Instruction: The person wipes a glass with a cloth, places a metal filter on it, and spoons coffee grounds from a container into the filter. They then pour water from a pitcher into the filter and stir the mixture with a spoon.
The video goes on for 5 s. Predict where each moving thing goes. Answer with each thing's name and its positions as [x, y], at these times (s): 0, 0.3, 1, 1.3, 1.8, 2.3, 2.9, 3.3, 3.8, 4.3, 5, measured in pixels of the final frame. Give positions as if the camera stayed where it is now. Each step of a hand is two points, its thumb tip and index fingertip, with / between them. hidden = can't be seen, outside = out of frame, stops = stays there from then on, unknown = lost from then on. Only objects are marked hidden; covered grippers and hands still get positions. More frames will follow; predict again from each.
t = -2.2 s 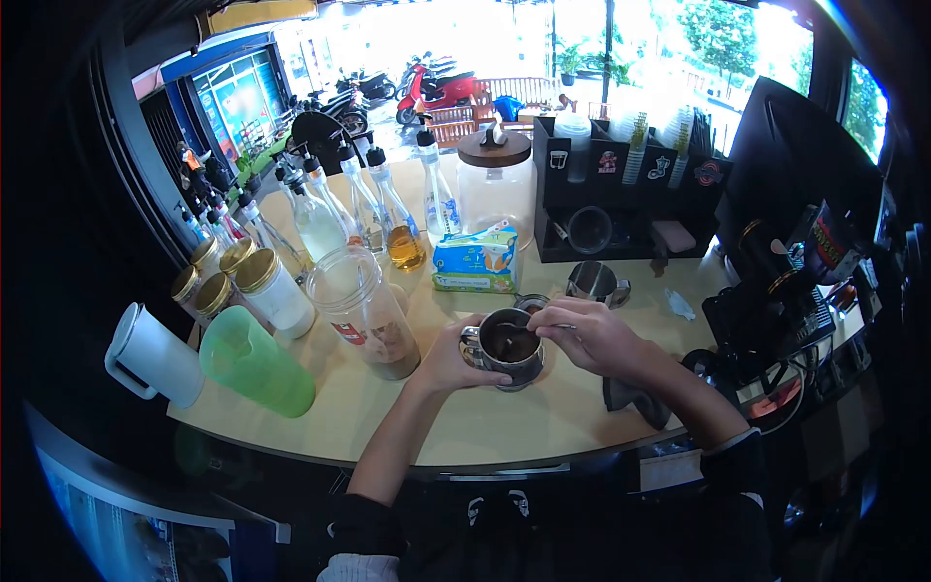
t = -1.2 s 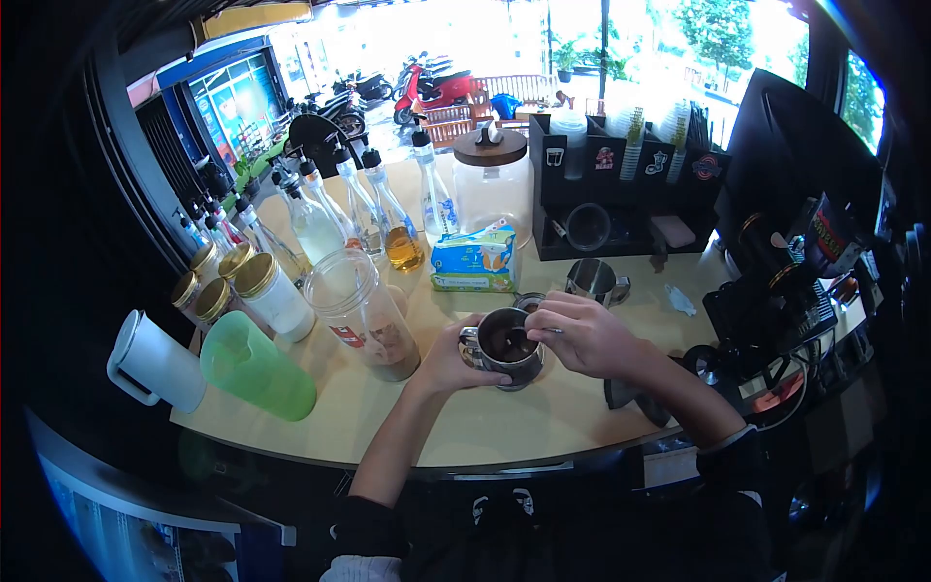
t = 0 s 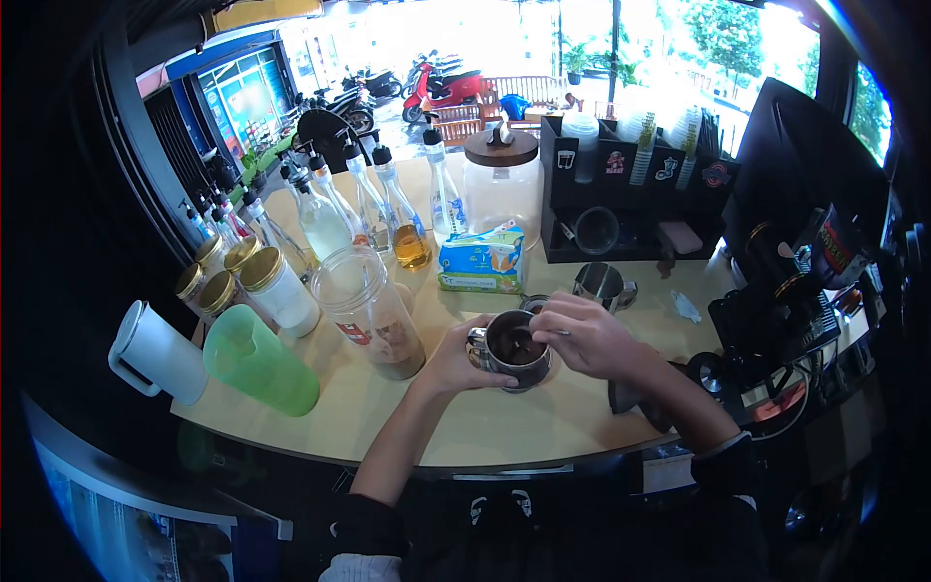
metal spoon: [532, 332] [535, 331] [539, 334] [542, 344] [545, 347] [551, 350] [557, 338] [560, 339] [558, 323] [549, 315] [527, 311]
left hand: [514, 383]/[512, 325] [512, 383]/[512, 323] [517, 379]/[510, 312] stops
right hand: [533, 340]/[535, 332] [532, 337]/[534, 330] [538, 341]/[539, 329] [544, 358]/[542, 344] [549, 372]/[539, 355] [557, 363]/[548, 351] [558, 342]/[551, 343] [560, 340]/[553, 337] [561, 320]/[545, 327] [547, 314]/[538, 317] [526, 312]/[525, 313]

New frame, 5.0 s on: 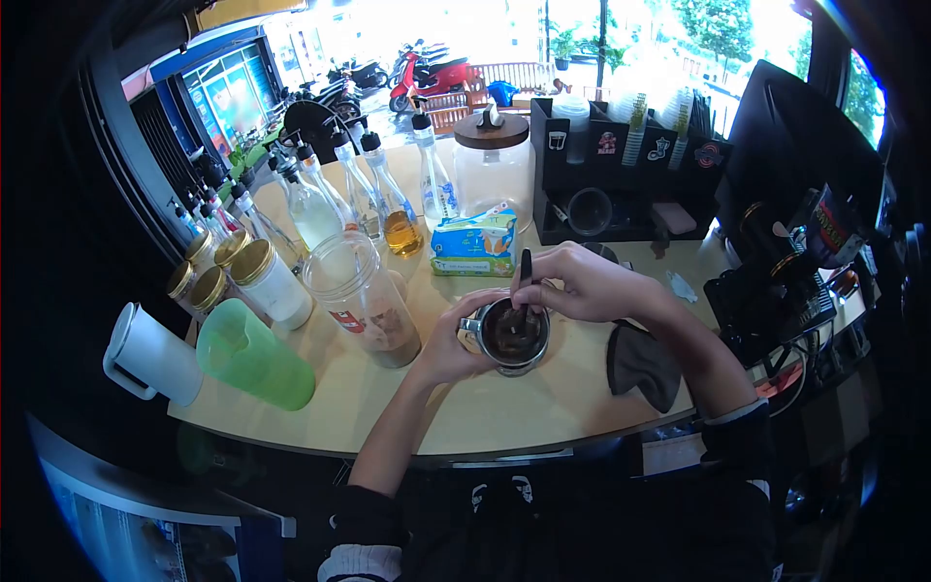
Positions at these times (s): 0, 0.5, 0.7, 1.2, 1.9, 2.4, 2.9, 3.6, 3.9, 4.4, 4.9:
metal spoon: [524, 291] [510, 297] [494, 303] [501, 279] [526, 291] [519, 279] [516, 278] [494, 282] [490, 293] [494, 291] [526, 288]
right hand: [523, 292]/[522, 293] [512, 301]/[514, 299] [497, 303]/[500, 302] [497, 285]/[505, 291] [525, 289]/[520, 293] [521, 274]/[521, 284] [512, 281]/[511, 285] [494, 292]/[508, 296] [492, 300]/[503, 300] [498, 298]/[503, 299] [524, 287]/[522, 297]

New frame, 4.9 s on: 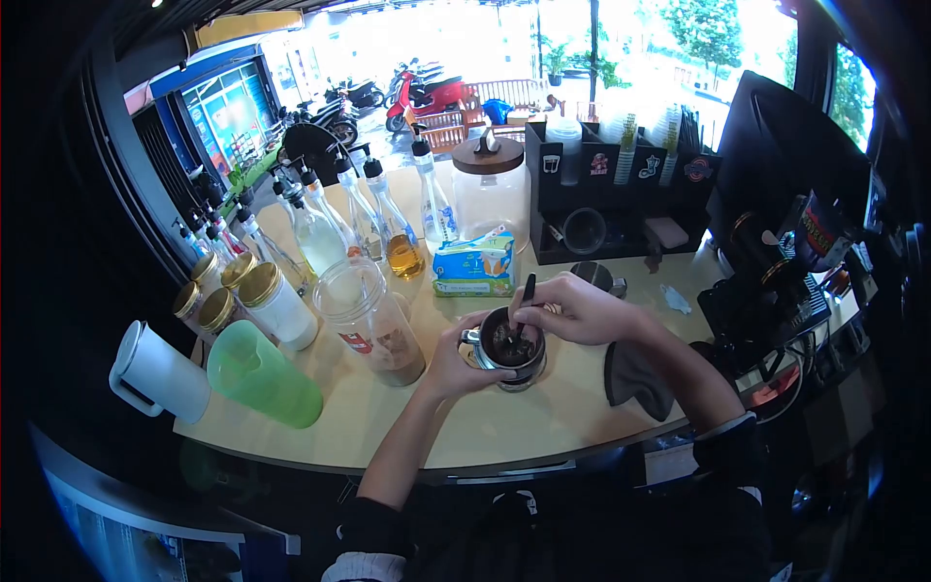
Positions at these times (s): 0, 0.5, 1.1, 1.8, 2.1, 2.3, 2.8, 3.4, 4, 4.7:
metal spoon: [524, 308] [549, 290] [513, 334] [472, 320] [473, 317] [473, 316] [471, 320] [480, 330] stops
small steel pitcher: [591, 275] [591, 275] [591, 275] [589, 295] [590, 295] [594, 289] [565, 288] [542, 295] [543, 298] [534, 297]
left hand: [512, 373]/[499, 311] [515, 378]/[503, 316] [510, 345]/[507, 329] [476, 314]/[475, 302] [475, 309]/[473, 299] [475, 308]/[472, 298] [472, 309]/[470, 299] [481, 321]/[480, 311] stops
right hand: [522, 308]/[521, 317] [554, 272]/[557, 279] [509, 348]/[520, 335] [616, 278]/[612, 283] [616, 276]/[618, 287] [615, 267]/[623, 274] [576, 261]/[601, 260] [547, 265]/[571, 258] [545, 272]/[562, 258] [534, 277]/[548, 260]

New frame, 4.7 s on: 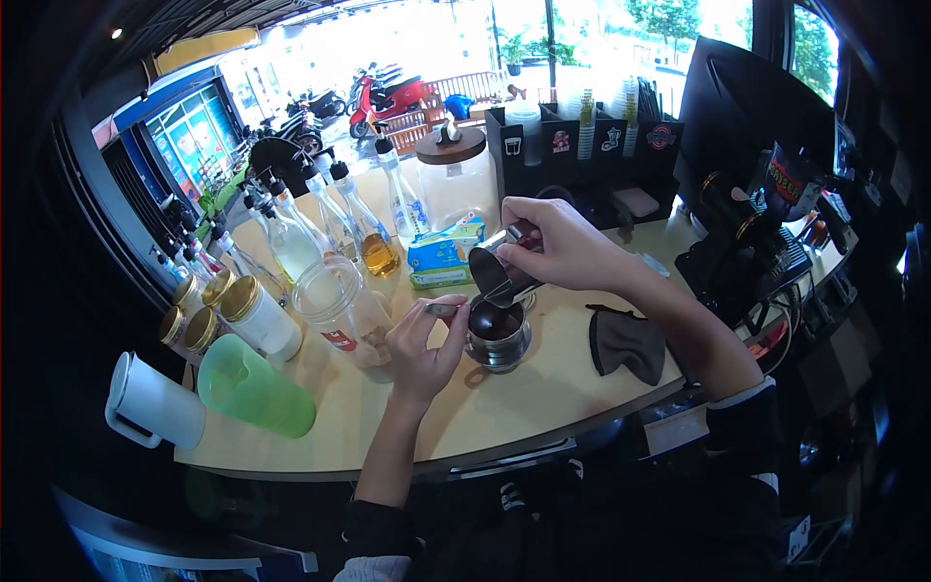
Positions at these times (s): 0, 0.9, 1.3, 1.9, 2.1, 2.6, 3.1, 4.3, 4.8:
metal spoon: [464, 313] [453, 313] [449, 313] [442, 316] [442, 317] [443, 314] [446, 314] [465, 304] [474, 303]
small steel pitcher: [505, 266] [512, 272] [514, 274] [506, 270] [507, 266] [523, 264] [516, 269] [572, 262] [570, 276]
right hand: [504, 250]/[516, 233] [515, 254]/[530, 240] [513, 251]/[537, 240] [507, 252]/[516, 236] [505, 241]/[522, 234] [525, 247]/[534, 231] [513, 251]/[539, 240] [582, 233]/[594, 239] [594, 257]/[596, 261]

